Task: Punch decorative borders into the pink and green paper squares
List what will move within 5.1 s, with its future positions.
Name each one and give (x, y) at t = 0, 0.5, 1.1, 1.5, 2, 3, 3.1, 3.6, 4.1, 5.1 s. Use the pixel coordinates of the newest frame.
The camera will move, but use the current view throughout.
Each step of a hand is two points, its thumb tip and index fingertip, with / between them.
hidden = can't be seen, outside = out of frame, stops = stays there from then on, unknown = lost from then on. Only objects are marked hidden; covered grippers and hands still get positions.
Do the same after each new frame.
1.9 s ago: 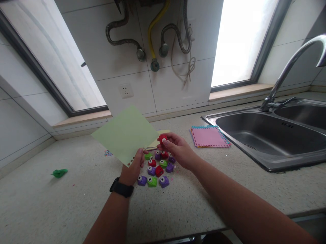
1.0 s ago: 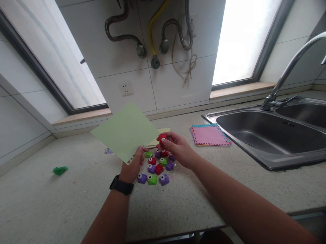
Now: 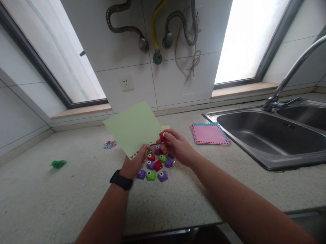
light green paper square: (134, 129) (137, 129) (140, 130) (141, 130) (141, 130) (141, 130) (141, 130) (141, 130) (138, 129) (132, 125)
red craft punch: (164, 136) (161, 139) (158, 142) (158, 143) (157, 143) (158, 143) (158, 144) (157, 144) (159, 144) (164, 136)
right hand: (164, 133)/(163, 135) (161, 136)/(159, 141) (157, 139)/(160, 149) (157, 140)/(160, 150) (156, 140)/(160, 151) (157, 140)/(160, 151) (157, 140)/(160, 151) (156, 140)/(160, 152) (157, 139)/(161, 151) (163, 136)/(162, 139)

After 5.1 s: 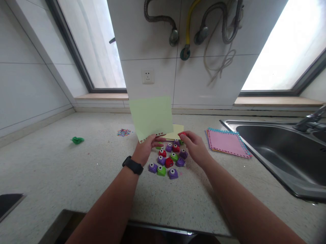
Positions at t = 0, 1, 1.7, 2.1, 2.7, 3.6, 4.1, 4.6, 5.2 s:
light green paper square: (152, 118) (151, 119) (152, 120) (153, 119) (151, 120) (153, 120) (150, 119) (160, 122) (161, 124)
red craft punch: (182, 135) (176, 147) stops
purple craft punch: (177, 143) (177, 143) (177, 143) (177, 143) (177, 143) (179, 143) (177, 144) (185, 140) (188, 141)
right hand: (181, 135)/(179, 137) (172, 151)/(173, 150) (176, 150)/(174, 151) (179, 153)/(178, 153) (186, 140)/(184, 140) (179, 141)/(179, 140) (176, 145)/(170, 137) (184, 139)/(175, 135) (187, 140)/(179, 137)

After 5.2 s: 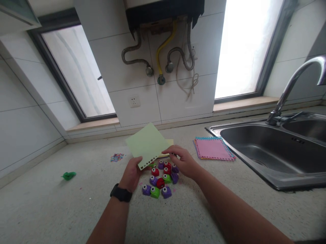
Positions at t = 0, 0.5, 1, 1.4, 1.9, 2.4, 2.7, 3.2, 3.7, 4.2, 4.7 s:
light green paper square: (148, 144) (141, 148) (137, 148) (134, 148) (131, 153) (138, 149) (142, 148) (144, 148) stops
purple craft punch: (172, 156) (170, 154) (168, 151) (170, 149) (169, 154) (167, 156) (168, 152) (167, 152) (165, 155) stops
right hand: (171, 155)/(164, 154) (170, 156)/(164, 155) (166, 157)/(166, 148) (169, 155)/(168, 145) (166, 161)/(166, 150) (164, 161)/(164, 155) (166, 152)/(168, 158) (167, 149)/(172, 158) (164, 152)/(171, 160) stops

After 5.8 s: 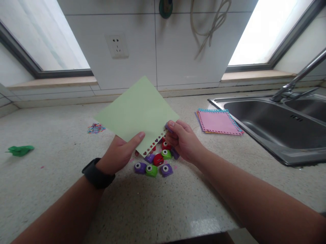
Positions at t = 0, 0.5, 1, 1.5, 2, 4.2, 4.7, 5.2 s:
light green paper square: (139, 115) (140, 119) (138, 116) (136, 115) (136, 117) (125, 113) (126, 114) (124, 118)
purple craft punch: (169, 127) (170, 127) (175, 122) (177, 117) (174, 130) (173, 135) stops
purple craft punch: (176, 141) (176, 141) (176, 141) (176, 141) (176, 141) (176, 138) (180, 115) (180, 118)
left hand: (145, 132)/(146, 123) (147, 134)/(149, 126) (144, 133)/(147, 133) (138, 132)/(139, 139) (135, 132)/(138, 133) (129, 128)/(130, 131) (132, 130)/(128, 149) (133, 131)/(129, 151)
right hand: (168, 121)/(174, 131) (169, 122)/(175, 131) (176, 115)/(179, 128) (178, 114)/(175, 121) (168, 129)/(170, 131) (173, 135)/(179, 140) (181, 119)/(184, 113) (177, 127)/(182, 114)

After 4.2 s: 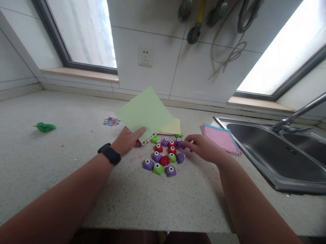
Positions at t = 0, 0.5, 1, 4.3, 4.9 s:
light green paper square: (145, 115) (147, 116) (144, 119) hidden (154, 121)
purple craft punch: (183, 145) (192, 126) (192, 129) (180, 135) (181, 134)
left hand: (147, 128)/(145, 130) (149, 130)/(142, 146) (149, 131)/(142, 148) unknown
right hand: (182, 142)/(185, 147) (194, 130)/(196, 125) (191, 135)/(196, 126) (181, 131)/(183, 138) (182, 130)/(184, 138)

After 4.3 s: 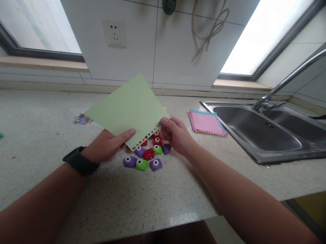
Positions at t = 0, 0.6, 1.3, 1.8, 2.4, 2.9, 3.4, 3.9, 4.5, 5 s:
light green paper square: hidden (129, 111) (130, 111) (129, 110) (126, 109) (126, 109) (124, 108) (101, 97) (102, 98) (106, 101)
purple craft punch: (163, 123) (163, 122) (164, 121) (171, 118) (171, 133) (168, 140) stops
green craft punch: (164, 124) (164, 124) (164, 124) (164, 124) (164, 124) (164, 124) (164, 124) (164, 124) (168, 126) (171, 129)
right hand: (162, 118)/(166, 127) (162, 118)/(166, 126) (163, 117)/(167, 127) (172, 111)/(170, 122) (166, 135)/(169, 136) (163, 139)/(168, 143) (165, 140)/(171, 142) (169, 123)/(167, 121) (170, 128)/(172, 126) (172, 134)/(170, 128)

